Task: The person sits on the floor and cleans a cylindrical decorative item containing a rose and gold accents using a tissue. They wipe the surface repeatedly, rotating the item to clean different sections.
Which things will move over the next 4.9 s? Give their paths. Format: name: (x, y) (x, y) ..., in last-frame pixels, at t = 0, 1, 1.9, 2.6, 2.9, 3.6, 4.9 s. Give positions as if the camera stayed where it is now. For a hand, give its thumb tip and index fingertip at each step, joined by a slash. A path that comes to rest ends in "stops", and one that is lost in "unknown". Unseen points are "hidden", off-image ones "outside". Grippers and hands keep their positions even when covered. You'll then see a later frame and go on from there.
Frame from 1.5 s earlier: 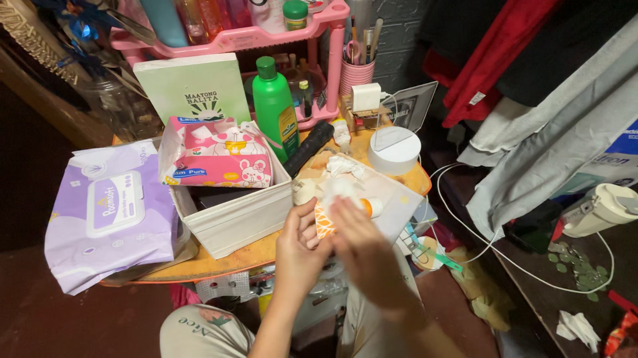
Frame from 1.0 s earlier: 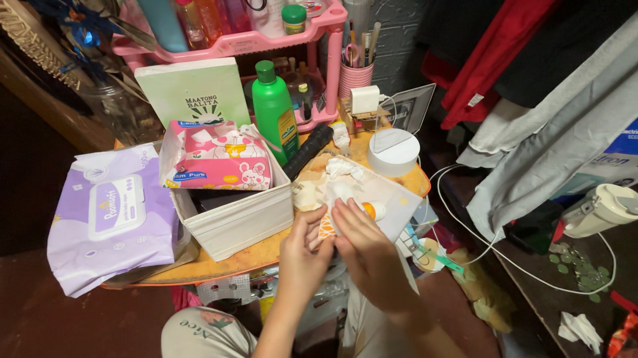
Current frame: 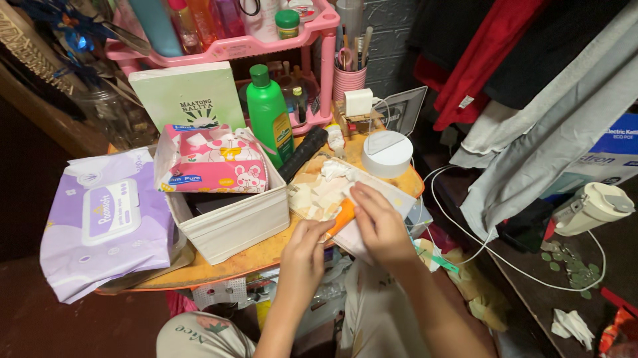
orange tube with white cap: (339, 219) (333, 220) (273, 217) (188, 149) outside hidden outside
white wet wipe: (346, 191) (351, 187) (342, 206) hidden hidden hidden hidden
blue foil flowers with brown ribbon leaves: (78, 32) (78, 32) (78, 32) (78, 32) (78, 32) (78, 32) (75, 12)
left hand: (319, 242)/(330, 222) (338, 232)/(329, 210) (261, 220)/(249, 196) (194, 171)/(164, 140) outside outside outside
right hand: (359, 208)/(354, 191) (370, 201)/(356, 187) (350, 195)/(343, 193) (279, 160)/(265, 144) (119, 78)/outside outside outside

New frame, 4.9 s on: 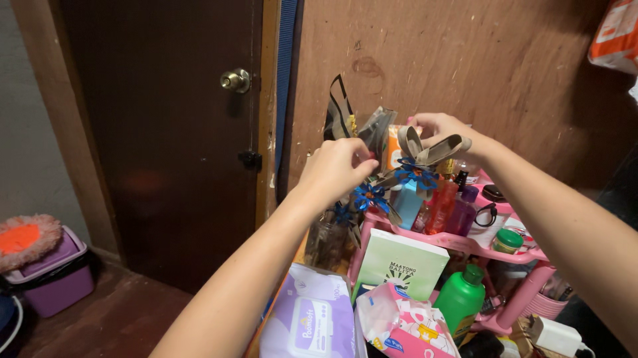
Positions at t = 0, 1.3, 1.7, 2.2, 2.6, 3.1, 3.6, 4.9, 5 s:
orange tube with white cap: (397, 152) (380, 181) stops
blue foil flowers with brown ribbon leaves: (399, 179) (404, 189) (388, 189) (391, 186) (388, 186) (393, 192) (393, 192) (398, 189) (398, 189)
clear glass jar: (328, 244) (328, 244) (328, 244) (328, 244) (328, 244) (329, 250) (324, 251) (338, 256) (339, 258)
left hand: (375, 165)/(366, 161) (342, 184)/(336, 182) (306, 177)/(308, 174) (309, 185)/(307, 167) (332, 197)/(334, 165) (340, 214)/(307, 172) (326, 226)/(299, 185) (348, 247)/(319, 220) (349, 248)/(320, 220)
right hand: (410, 143)/(409, 139) (422, 149)/(416, 148) (445, 117)/(436, 120) (411, 136)/(403, 128) (420, 148)/(417, 138) (468, 192)/(463, 180) (428, 223)/(425, 212) (405, 222)/(409, 213) (404, 220)/(408, 212)

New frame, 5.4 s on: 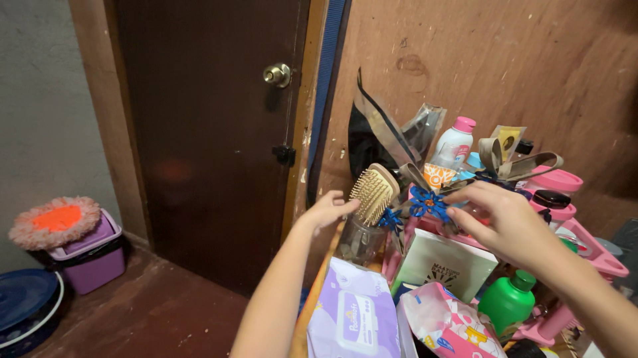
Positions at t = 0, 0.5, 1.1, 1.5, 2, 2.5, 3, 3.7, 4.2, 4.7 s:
wooden hairbrush: (373, 196) (373, 196) (373, 196) (373, 196) (373, 196) (372, 168) (373, 145) (384, 94) (396, 92) (378, 81)
wrapped yellow sunflower bouquet: (376, 134) (370, 141) (364, 137) (364, 138) (358, 131) (368, 113) (366, 88) (379, 62) (390, 65) (384, 34)
blue foil flowers with brown ribbon leaves: (465, 187) (483, 189) (474, 188) (474, 191) (467, 182) (475, 152) (488, 131) (541, 72) (577, 74) hidden
left hand: (360, 203)/(340, 191) (348, 186)/(349, 189) (346, 181)/(349, 187) (347, 179)/(347, 187) (340, 171)/(345, 178) (345, 175)/(343, 176) (348, 179)/(341, 181) (364, 184)/(354, 174) (372, 185)/(365, 177) (383, 165)/(380, 153)
right hand: (448, 213)/(449, 203) (409, 199)/(410, 176) (400, 200)/(400, 179) (400, 203)/(401, 172) (393, 201)/(392, 171) (380, 188)/(381, 152) (387, 175)/(378, 144) (410, 139)/(401, 106) (425, 142)/(416, 109) (423, 126)/(415, 101)

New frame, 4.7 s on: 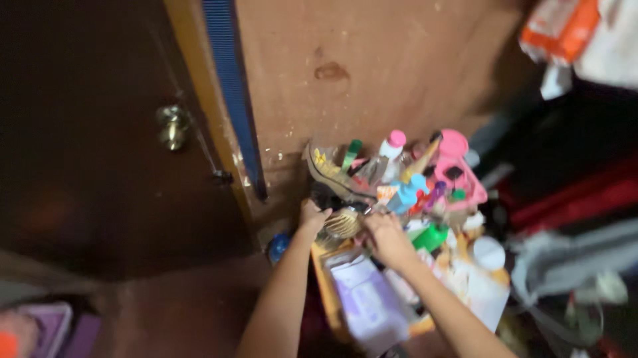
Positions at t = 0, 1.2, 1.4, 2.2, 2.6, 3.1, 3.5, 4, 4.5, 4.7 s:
wooden hairbrush: (342, 225) (373, 227) (371, 228) (381, 227) (388, 231) (416, 265) (426, 281) (402, 265) (402, 252) (402, 255)
wrapped yellow sunflower bouquet: (331, 179) (372, 192) (371, 192) (364, 190) (361, 192) (359, 188) (355, 191) (351, 194) (358, 193) (359, 193)
blue foil flowers with brown ribbon leaves: hidden (448, 227) (443, 224) (445, 220) (445, 220) (445, 220) (445, 220) (445, 220) (448, 213) (447, 215)
left hand: (332, 209)/(326, 198) (364, 217)/(360, 214) (365, 216)/(361, 213) (363, 216)/(360, 212) (361, 219)/(360, 218) stops
right hand: (370, 239)/(360, 217) (392, 247)/(390, 218) (387, 247)/(389, 221) (365, 213)/(406, 216) (370, 217)/(412, 222) (410, 257)/(457, 276) (446, 283)/(486, 305) (428, 247)/(451, 240) (429, 234)/(446, 225) (429, 235)/(446, 226)

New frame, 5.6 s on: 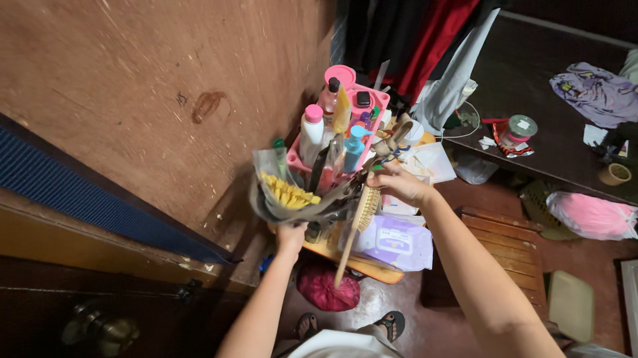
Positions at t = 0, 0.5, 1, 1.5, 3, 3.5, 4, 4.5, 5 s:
wooden hairbrush: (364, 210) (374, 206) (373, 207) (373, 205) (364, 220) (360, 227) (359, 228) (356, 230) (361, 233)
wrapped yellow sunflower bouquet: (290, 196) (288, 192) (283, 185) (284, 179) (291, 203) (292, 205) (290, 205) (298, 213) (298, 213)
blue foil flowers with brown ribbon leaves: (384, 154) (392, 154) (392, 155) (395, 153) (385, 170) (381, 178) (380, 180) (379, 176) (385, 174)
left hand: (308, 221)/(305, 215) (307, 216)/(303, 211) (306, 208)/(304, 210) (305, 205)/(303, 205) (308, 217)/(296, 203) (307, 218)/(295, 203) (302, 221)/(290, 208) (216, 206)/(210, 192) (318, 177)/(311, 157)
right hand: (373, 180)/(369, 170) (387, 175)/(381, 165) (386, 176)/(381, 165) (388, 174)/(383, 164) (375, 195)/(372, 179) (369, 203)/(367, 184) (366, 205)/(362, 191) (363, 207)/(366, 191) (369, 208)/(375, 176)

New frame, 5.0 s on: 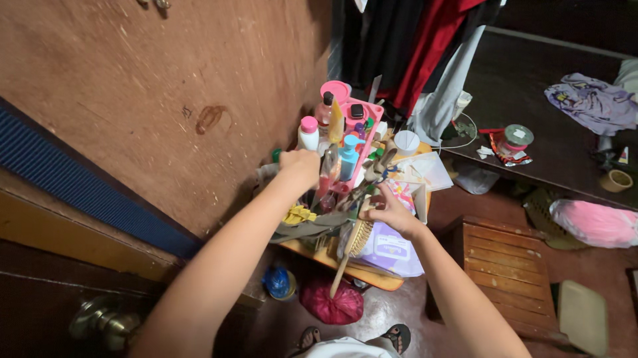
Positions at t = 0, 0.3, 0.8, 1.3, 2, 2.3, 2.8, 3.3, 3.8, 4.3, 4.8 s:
wooden hairbrush: (357, 239) (374, 231) (402, 228) (401, 244) (394, 249) (392, 249) (363, 248) stops
red rose in clear wrapping: (328, 177) (323, 174) (319, 180) (318, 181) (319, 175) (319, 175) (322, 176) (319, 186) (317, 189) (317, 184) (321, 175)
left hand: (315, 187)/(309, 168) (325, 187)/(310, 158) (324, 185)/(312, 163) (317, 183)/(308, 163) (316, 177)/(311, 162) (316, 174)/(311, 157) (321, 177)/(318, 158) (259, 189)/(243, 170) (286, 254)/(264, 224) (324, 230)/(301, 217) (310, 228)/(295, 213)
right hand: (365, 215)/(371, 185) (388, 210)/(393, 183) (434, 215)/(428, 216) (426, 234)/(419, 240) (421, 237)/(418, 250) (416, 243)/(432, 248) (323, 192)/(343, 160) (317, 180)/(330, 170) (320, 175)/(330, 166) (320, 174)/(332, 168) (328, 161)/(336, 152)

